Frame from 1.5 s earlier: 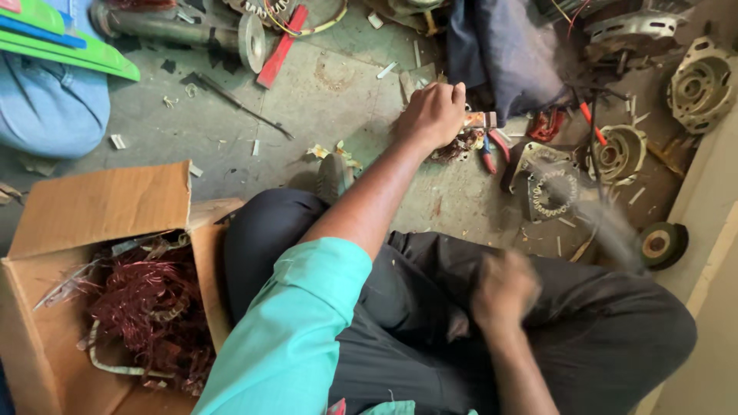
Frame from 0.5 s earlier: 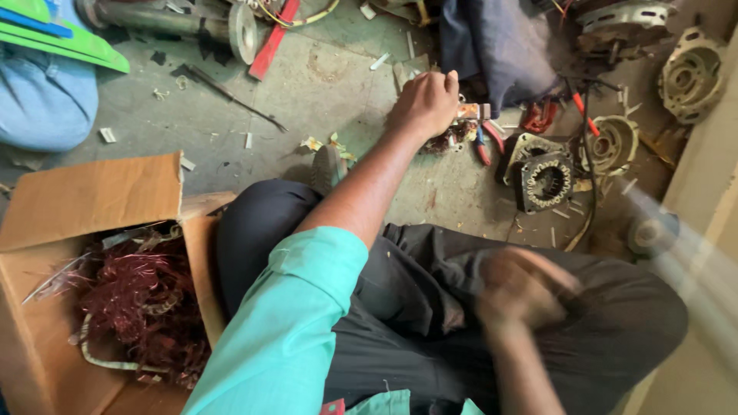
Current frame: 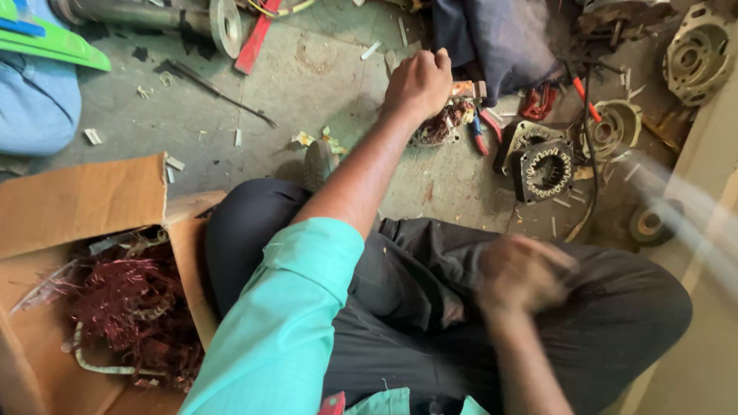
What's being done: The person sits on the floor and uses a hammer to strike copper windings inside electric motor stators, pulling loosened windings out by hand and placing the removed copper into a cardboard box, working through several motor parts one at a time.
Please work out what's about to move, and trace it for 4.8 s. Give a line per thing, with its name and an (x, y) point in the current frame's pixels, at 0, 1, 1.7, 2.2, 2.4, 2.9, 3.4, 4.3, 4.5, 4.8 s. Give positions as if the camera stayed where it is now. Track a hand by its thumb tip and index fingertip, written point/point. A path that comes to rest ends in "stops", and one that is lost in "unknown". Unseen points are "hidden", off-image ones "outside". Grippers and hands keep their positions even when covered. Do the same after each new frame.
wooden-handled hammer: (640, 236) (649, 255) (637, 160) (634, 149) (731, 384) (735, 386) (732, 386) (731, 382) (486, 157) (728, 378)
right hand: (524, 246)/(515, 250) (547, 250)/(527, 244) (559, 266)/(543, 269) (555, 267)/(547, 255) (659, 332)/(647, 321) (660, 335)/(648, 309) (671, 335)/(657, 321) (635, 306)/(612, 311) (499, 225)/(494, 235) (639, 318)/(616, 290)

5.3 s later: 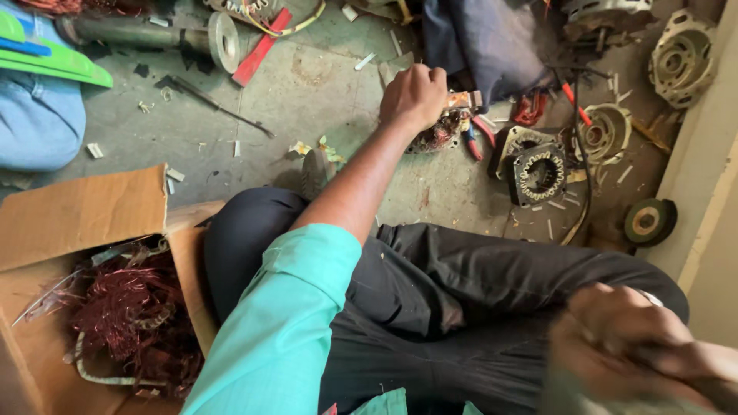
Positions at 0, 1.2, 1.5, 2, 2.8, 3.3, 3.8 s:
wooden-handled hammer: (717, 384) (502, 180) (724, 392) (721, 376) (590, 166) (580, 161) (591, 157)
right hand: (592, 278)/(570, 285) (496, 244)/(493, 254) (630, 309)/(607, 302) (617, 313)/(610, 289) (539, 279)/(525, 274) (525, 263)/(518, 272) (533, 276)/(521, 271)

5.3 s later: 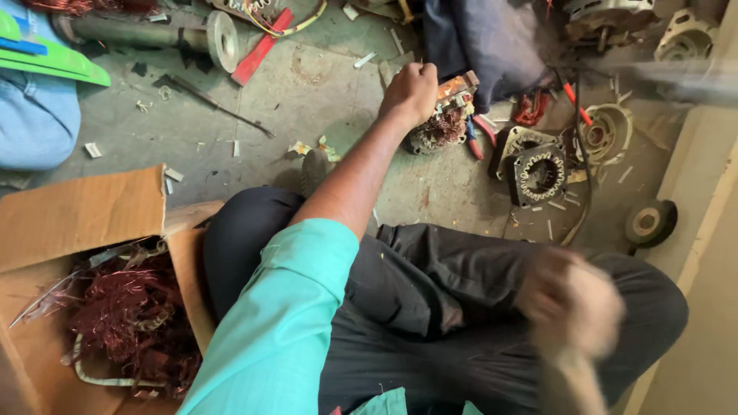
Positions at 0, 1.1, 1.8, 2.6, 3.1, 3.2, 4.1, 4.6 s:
wooden-handled hammer: (628, 144) (729, 379) (492, 163) (595, 119) (555, 125) (543, 131) (495, 153) (471, 161)
rusty stator with copper windings: (447, 101) (452, 107) (450, 105) (429, 100) (429, 102) (428, 103) (439, 100) (444, 101)
left hand: (429, 65)/(427, 76) (436, 68)/(434, 82) (435, 65)/(428, 77) (420, 85)/(420, 74) (401, 115)/(422, 76) (401, 114)/(421, 77) (400, 113)/(450, 55) (410, 99)/(467, 62)
right hand: (554, 270)/(545, 277) (683, 355)/(652, 328) (492, 227)/(492, 239) (547, 165)/(546, 196) (513, 187)/(522, 166) (507, 192)/(512, 167) (507, 207)/(497, 220) (490, 213)/(494, 223)

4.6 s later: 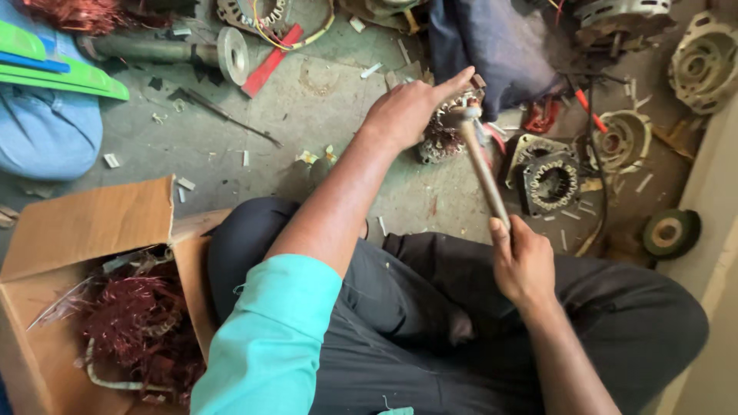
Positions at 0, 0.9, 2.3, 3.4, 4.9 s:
wooden-handled hammer: (482, 171) (562, 176) (677, 194) (560, 146) (634, 157)
left hand: (419, 109)/(476, 71) (416, 109)/(480, 71) (426, 121)/(485, 73) (443, 132)/(487, 77) (426, 127)/(481, 77)
right hand: (501, 224)/(506, 235) (522, 232)/(523, 242) (553, 239)/(546, 241) (556, 240)/(546, 249) (593, 276)/(583, 263)

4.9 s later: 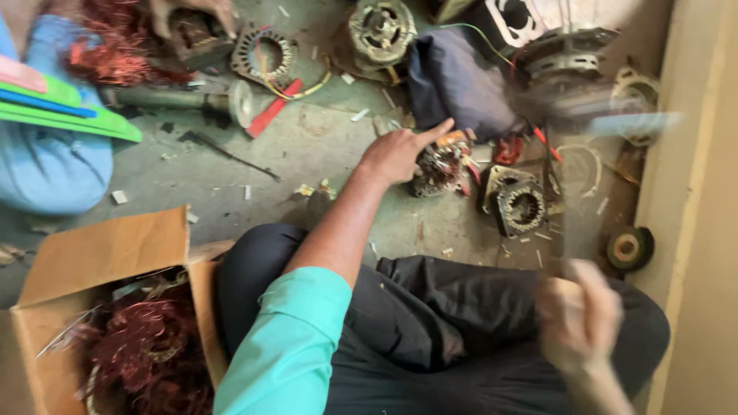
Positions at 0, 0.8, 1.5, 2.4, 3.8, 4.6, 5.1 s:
wooden-handled hammer: (580, 184) (481, 202) (690, 274) (558, 178) (652, 179) (601, 140) (601, 137)
rusty stator with copper windings: (443, 154) (442, 155) (442, 155) (441, 153) (442, 159) (431, 159) (409, 161)
left hand: (408, 164)/(453, 122) (406, 156)/(458, 127) (410, 169)/(454, 126) (410, 171)/(447, 122) (428, 166)/(441, 133) (460, 154)/(435, 145) (413, 131)/(397, 142)
right hand: (559, 287)/(551, 276) (517, 259)/(511, 268) (628, 303)/(596, 297) (543, 278)/(536, 276) (568, 190)/(563, 216) (552, 182)/(556, 201) (551, 178)/(556, 199)

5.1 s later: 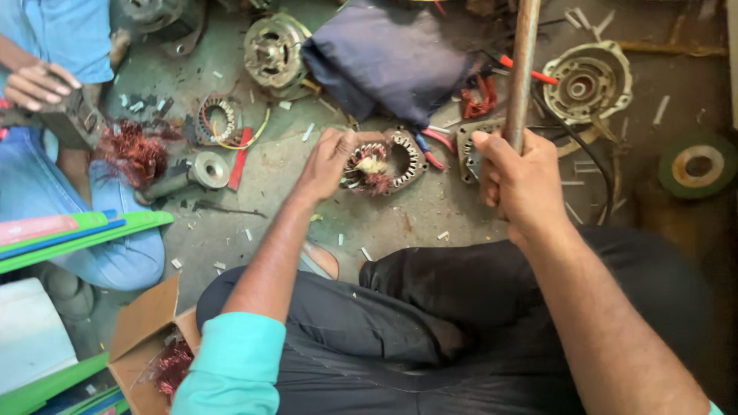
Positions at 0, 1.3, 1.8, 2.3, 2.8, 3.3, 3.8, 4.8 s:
wooden-handled hammer: (522, 58) (496, 84) (478, 93) (465, 108) (505, 193) (588, 285) (622, 339) (638, 304)
rusty stator with copper windings: (366, 159) (391, 151) (395, 150) (398, 149) (396, 152) (400, 151) (401, 151) (419, 144)
left hand: (347, 133)/(352, 143) (387, 173)/(388, 142) (381, 174)/(384, 141) (384, 183)/(386, 130) (363, 172)/(396, 119) (381, 156)/(411, 117) (378, 146)/(417, 106) (397, 131)/(430, 101)
right hand: (478, 136)/(496, 159) (472, 156)/(484, 170) (464, 162)/(472, 156) (483, 184)/(473, 156) (479, 272)/(482, 253) (526, 289)/(514, 270) (556, 315)/(543, 305) (545, 303)/(549, 285)

